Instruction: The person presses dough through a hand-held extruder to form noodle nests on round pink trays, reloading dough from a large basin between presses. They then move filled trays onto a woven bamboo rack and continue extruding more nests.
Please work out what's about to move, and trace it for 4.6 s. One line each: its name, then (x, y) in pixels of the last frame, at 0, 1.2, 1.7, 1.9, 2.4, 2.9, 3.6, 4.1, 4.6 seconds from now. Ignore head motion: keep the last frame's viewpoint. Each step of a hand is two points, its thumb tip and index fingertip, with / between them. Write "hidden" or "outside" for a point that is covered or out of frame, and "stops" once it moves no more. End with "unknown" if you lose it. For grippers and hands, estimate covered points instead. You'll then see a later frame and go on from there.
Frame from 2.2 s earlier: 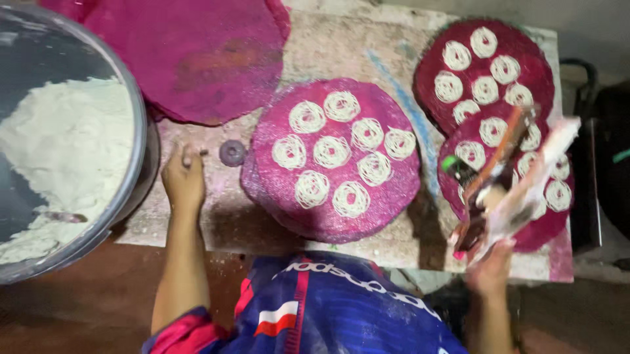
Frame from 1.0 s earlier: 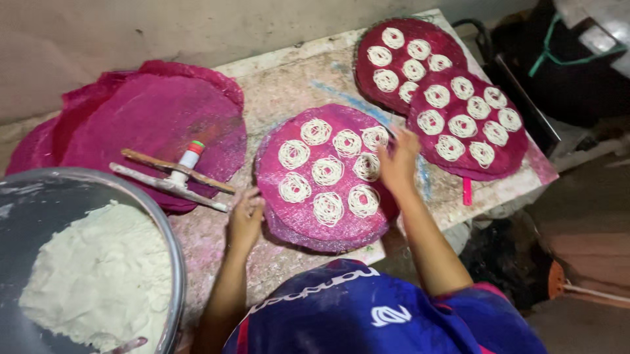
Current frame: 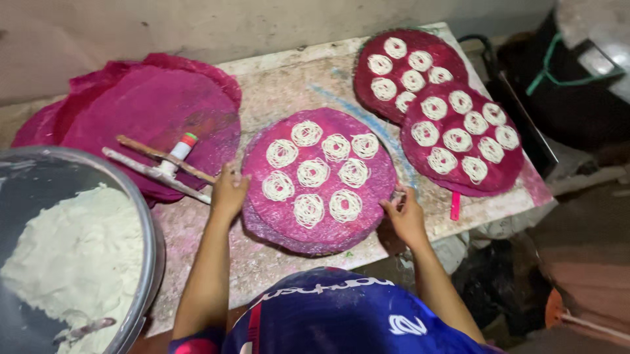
pink mesh sheet with noodle nests: (315, 179) (308, 184) (435, 180) (468, 177) (455, 177) stops
crumpled white noodle nest: (365, 146) (348, 139) (462, 155) (475, 156) (467, 164) (469, 161) (475, 167) (474, 142) hidden
left hand: (251, 176)/(236, 161) (243, 178)/(237, 176) (367, 139)/(362, 134) (408, 137)/(401, 130) (357, 149)/(355, 135) (290, 179)/(287, 170) (259, 196)/(255, 186) (237, 210)/(232, 199) (228, 235)/(220, 222)
right hand: (384, 202)/(397, 191) (369, 172)/(376, 165) (502, 175)/(510, 170) (521, 190)/(548, 182) (480, 175)/(489, 161) (475, 164)/(476, 154) (478, 171)/(477, 161) (477, 145)/(477, 134) unknown

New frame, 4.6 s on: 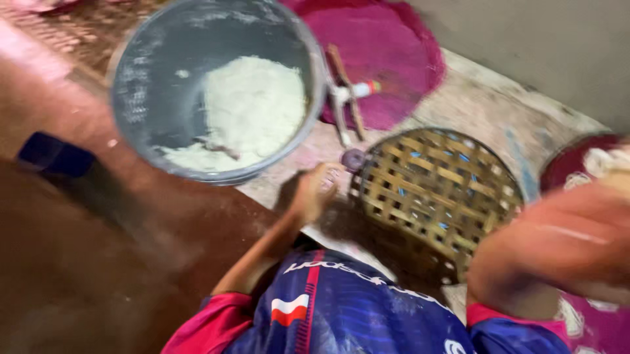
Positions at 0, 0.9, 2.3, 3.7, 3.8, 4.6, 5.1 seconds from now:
wooden dough press: (343, 94) (343, 94) (343, 94) (522, 193) (543, 224) (530, 204) (521, 197)
pink mesh sheet with noodle nests: (591, 325) (591, 325) (571, 222) (437, 203) stops
left hand: (336, 181)/(339, 168) (466, 264)/(483, 259) (545, 130)/(544, 117) (492, 177)/(552, 125) (503, 192)/(562, 147) (480, 130)/(497, 144) (476, 128)/(490, 142)

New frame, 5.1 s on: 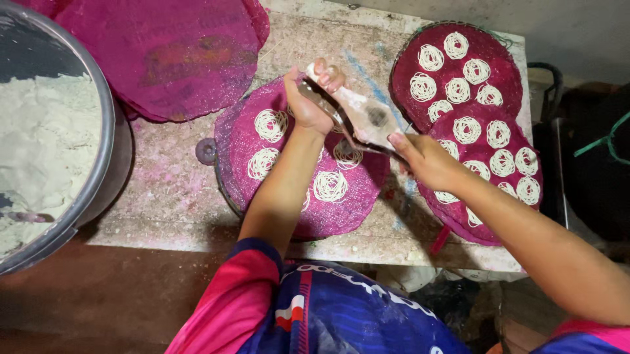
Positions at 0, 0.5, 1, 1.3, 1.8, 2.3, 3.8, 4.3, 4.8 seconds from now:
wooden dough press: (368, 120) (378, 116) (402, 116) (402, 115) (393, 99) (399, 93) (332, 66) stops
left hand: (299, 69)/(318, 78) (330, 79)/(356, 88) (320, 112)/(329, 101) (318, 46)/(341, 68) (314, 41)/(332, 60) (326, 42)/(354, 52) (230, 124)/(214, 109) (229, 121)/(223, 115) (220, 128)/(216, 125)
right hand: (398, 134)/(406, 163) (407, 129)/(407, 151) (427, 133)/(423, 159) (431, 127)/(435, 157) (422, 112)/(426, 128) (430, 105)/(430, 119) (394, 177)/(396, 169) (372, 191)/(382, 184) (369, 179)/(378, 174)

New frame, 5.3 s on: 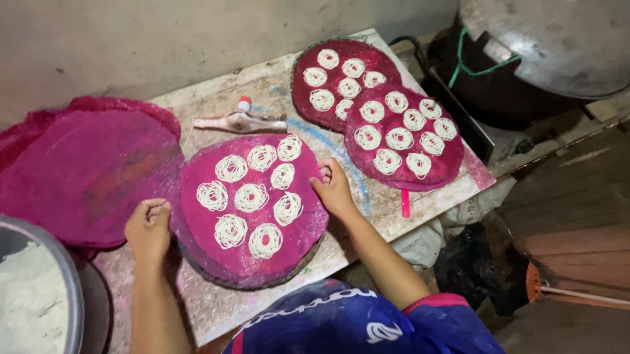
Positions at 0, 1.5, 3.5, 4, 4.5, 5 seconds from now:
pink mesh sheet with noodle nests: (251, 205) (388, 170) stops
left hand: (167, 202)/(165, 199) (176, 239)/(168, 234) (273, 219)/(267, 216) (299, 214)/(294, 208) (247, 253)/(235, 246) (134, 251)/(122, 231)
right hand: (311, 179)/(316, 166) (306, 204)/(301, 203) unknown

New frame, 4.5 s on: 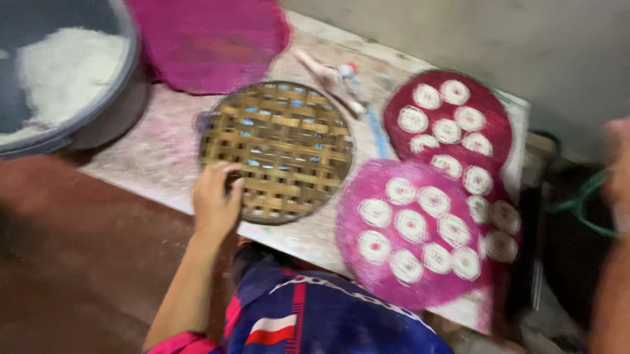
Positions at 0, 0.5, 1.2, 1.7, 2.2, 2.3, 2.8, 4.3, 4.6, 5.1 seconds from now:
wooden dough press: (333, 81) (342, 83) (411, 156) (439, 206) (247, 215) (230, 225) (96, 117) (58, 54) (56, 55) (69, 61)
pink mesh sheet with brown stain: (212, 34) (212, 34) (226, 33) (304, 148) (277, 152) stops
narrow dough spatula: hidden (42, 131) (42, 131) (42, 131) (42, 131) (42, 131) hidden (40, 121) (21, 97) (52, 107)
left hand: (240, 181)/(237, 167) (182, 109)/(187, 89) (240, 60)/(244, 61) (288, 207)/(295, 200) (261, 237)/(272, 228) (226, 249)/(246, 234) (87, 146)/(103, 144) (71, 72)/(76, 68) (67, 73)/(74, 66) (80, 78)/(86, 68)
right hand: (559, 131)/(561, 119) (350, 100)/(363, 81) (379, 199)/(385, 194) (392, 237)/(415, 220) (278, 240)/(288, 215) (271, 242)/(279, 203) (183, 196)/(203, 182) (79, 149)/(85, 140) (90, 126)/(98, 120) (109, 131)/(111, 121)

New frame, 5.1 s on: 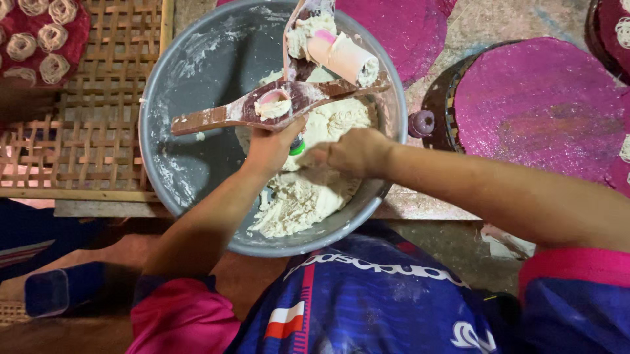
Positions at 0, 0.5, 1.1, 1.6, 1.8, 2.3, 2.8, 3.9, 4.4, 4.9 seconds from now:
wooden dough press: (273, 104) (273, 90) (496, 89) (586, 80) (554, 103) (535, 109) (526, 94) (472, 74) (516, 98) (489, 95)
narrow dough spatula: (307, 159) (367, 188) outside outside outside outside outside (565, 178) (376, 130) (376, 130)
left hand: (304, 118)/(298, 105) (302, 105)/(293, 87) (476, 107)/(486, 88) (592, 89)/(601, 70) (547, 108)/(545, 88) (542, 110)/(545, 82) (547, 100)/(556, 65) (487, 84)/(482, 41) (540, 112)/(552, 64) (508, 101)/(497, 55)
right hand: (339, 162)/(325, 151) (383, 186)/(370, 185) (629, 105)/(616, 89) outside outside outside outside (586, 207)/(582, 187) (594, 119)/(598, 93) (552, 122)/(549, 117)

